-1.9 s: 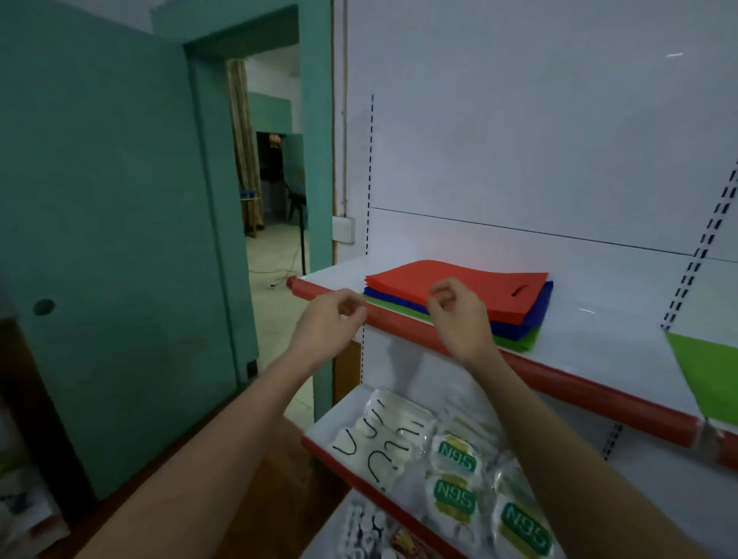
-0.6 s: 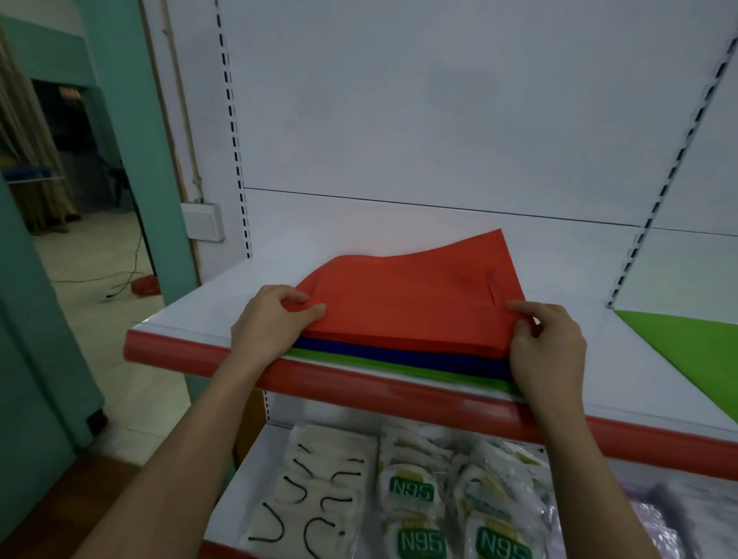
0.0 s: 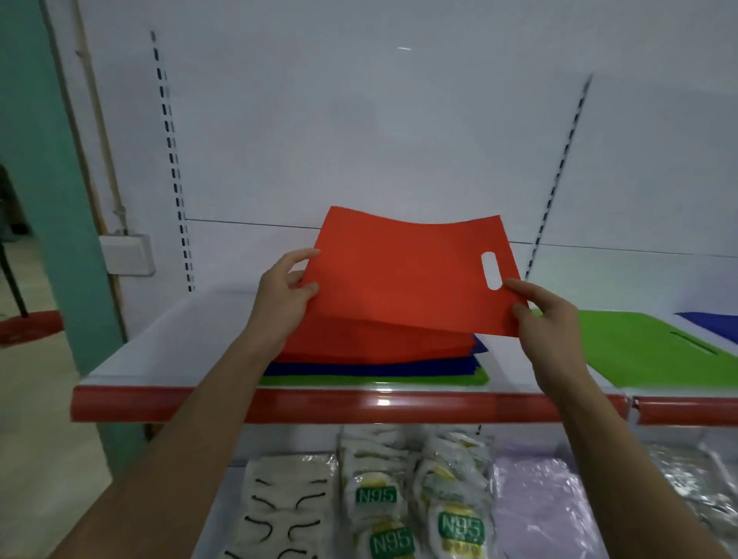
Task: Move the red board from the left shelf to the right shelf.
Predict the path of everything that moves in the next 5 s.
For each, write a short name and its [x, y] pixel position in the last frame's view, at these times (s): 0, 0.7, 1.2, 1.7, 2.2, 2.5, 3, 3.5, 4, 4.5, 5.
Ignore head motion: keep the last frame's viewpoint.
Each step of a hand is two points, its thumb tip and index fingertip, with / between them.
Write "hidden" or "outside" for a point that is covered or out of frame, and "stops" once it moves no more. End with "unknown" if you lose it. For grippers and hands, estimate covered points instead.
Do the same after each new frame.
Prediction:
flat red bag with cut-out handle: [409, 274] outside outside outside outside outside outside outside outside stops
left hand: [314, 286]/[324, 253] [664, 381]/[658, 342] outside outside outside outside outside outside outside outside outside
right hand: [522, 307]/[508, 280] outside outside outside outside outside outside outside outside outside outside

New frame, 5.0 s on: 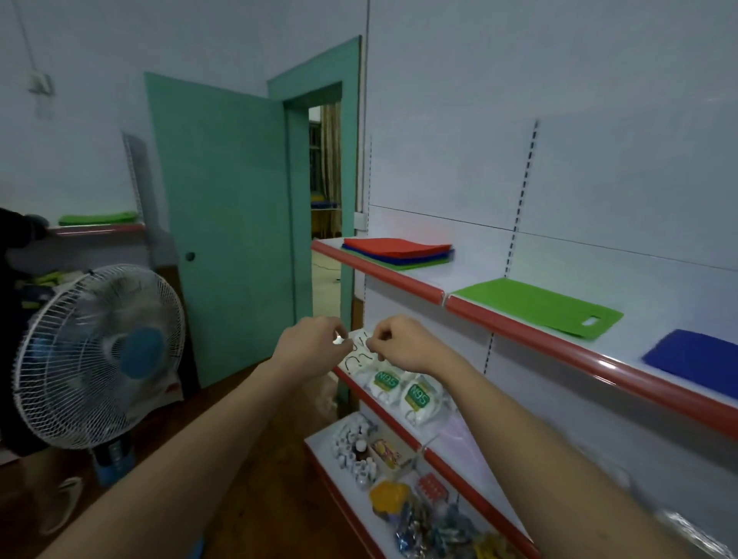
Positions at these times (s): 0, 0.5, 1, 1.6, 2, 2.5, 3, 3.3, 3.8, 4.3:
flat red bag with cut-out handle: [395, 246] [395, 246] [395, 246] [395, 246] [392, 249] [392, 246] [381, 223] [395, 229] [455, 285] [636, 444]
left hand: [353, 337]/[348, 338] [330, 285]/[327, 286] [320, 259]/[324, 259] [343, 227]/[345, 224] [361, 237]/[362, 236] [364, 240]/[362, 241] [354, 225]/[356, 212] [365, 233]/[377, 220] [423, 287]/[441, 268] [549, 397]/[588, 372]
right hand: [366, 340]/[375, 354] [342, 289]/[346, 297] [330, 259]/[329, 262] [406, 238]/[413, 238] [409, 249]/[417, 248] [414, 251]/[414, 245] [402, 235]/[401, 226] [410, 246]/[416, 232] [463, 322]/[487, 298] outside

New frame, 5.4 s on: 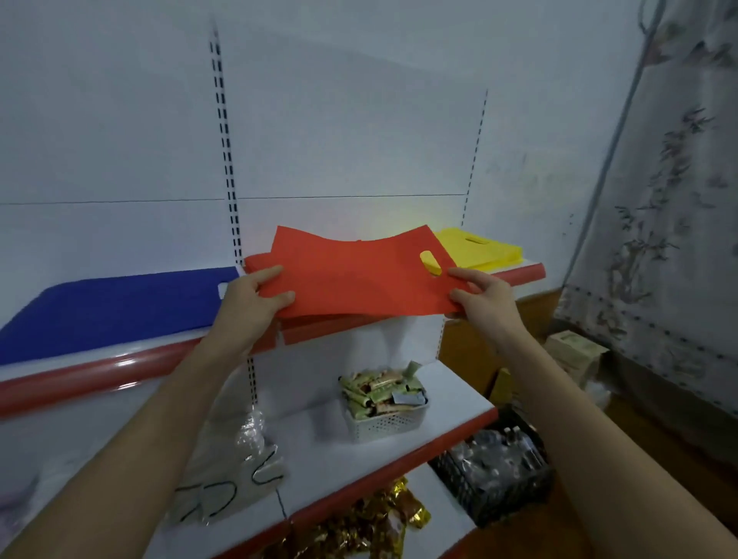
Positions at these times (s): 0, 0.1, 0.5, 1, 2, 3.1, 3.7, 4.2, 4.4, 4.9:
flat red bag with cut-out handle: [360, 275] [351, 271] [331, 265] [333, 269] [290, 271] stops
left hand: [295, 293]/[280, 263] [290, 288]/[274, 263] [293, 282]/[269, 264] [294, 271]/[276, 268] outside unknown
right hand: [454, 293]/[448, 272] [437, 279]/[431, 264] [397, 256]/[392, 248] [368, 247]/[366, 250] outside unknown

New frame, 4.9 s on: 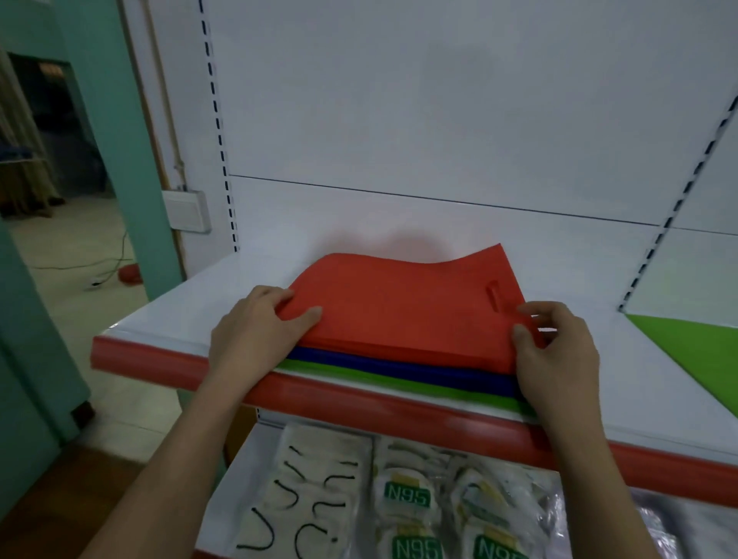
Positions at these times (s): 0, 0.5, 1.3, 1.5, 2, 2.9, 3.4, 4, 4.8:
flat red bag with cut-out handle: [406, 307] [417, 283] outside outside hidden outside outside outside outside
left hand: [322, 303]/[295, 289] [302, 277]/[296, 278] outside outside unknown
right hand: [524, 322]/[523, 306] [552, 314]/[531, 298] unknown

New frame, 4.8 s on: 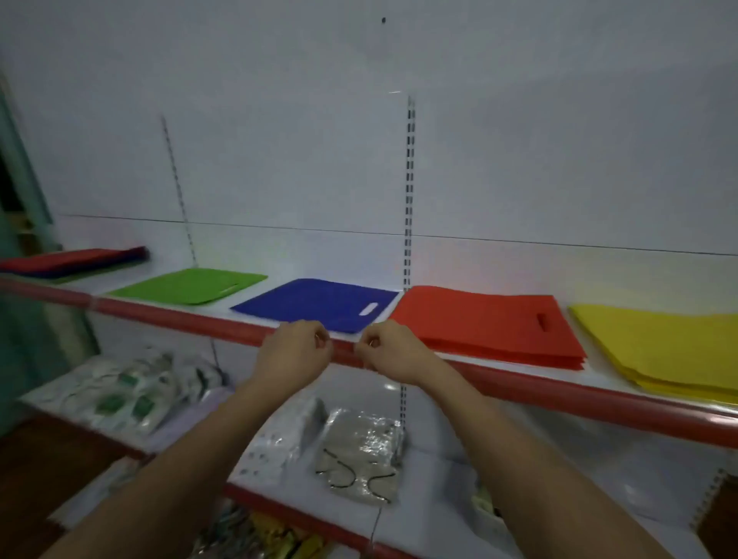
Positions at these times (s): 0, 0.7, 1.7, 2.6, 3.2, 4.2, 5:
flat red bag with cut-out handle: [69, 258] [69, 258] [69, 258] [69, 258] [63, 261] [41, 234] [17, 296]
left hand: [327, 339]/[327, 346] outside outside outside [26, 256]/[35, 255] [17, 237]/[24, 232] [18, 289]/[51, 270]
right hand: [360, 346]/[367, 365] outside outside outside [74, 258]/[89, 255] [41, 238]/[46, 232] outside

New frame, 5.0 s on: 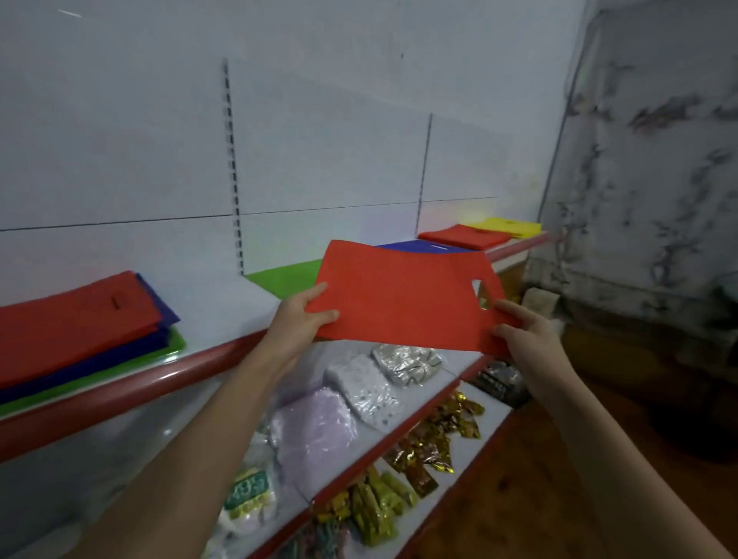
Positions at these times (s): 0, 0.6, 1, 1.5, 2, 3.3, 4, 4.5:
flat red bag with cut-out handle: [406, 296] [552, 296] [549, 277] [521, 255] [475, 238] [417, 248] [417, 248] hidden
left hand: [337, 314]/[325, 283] [518, 301]/[502, 279] [524, 278]/[510, 261] [520, 256]/[507, 241] [502, 234]/[486, 225] [510, 241]/[502, 243] [580, 299]/[575, 308] [598, 378]/[589, 393]
right hand: [495, 325]/[495, 297] [654, 322]/[647, 302] [627, 293]/[622, 279] [590, 261]/[586, 255] [545, 232]/[538, 226] [513, 240]/[515, 245] [576, 298]/[564, 305] [570, 339]/[570, 349]

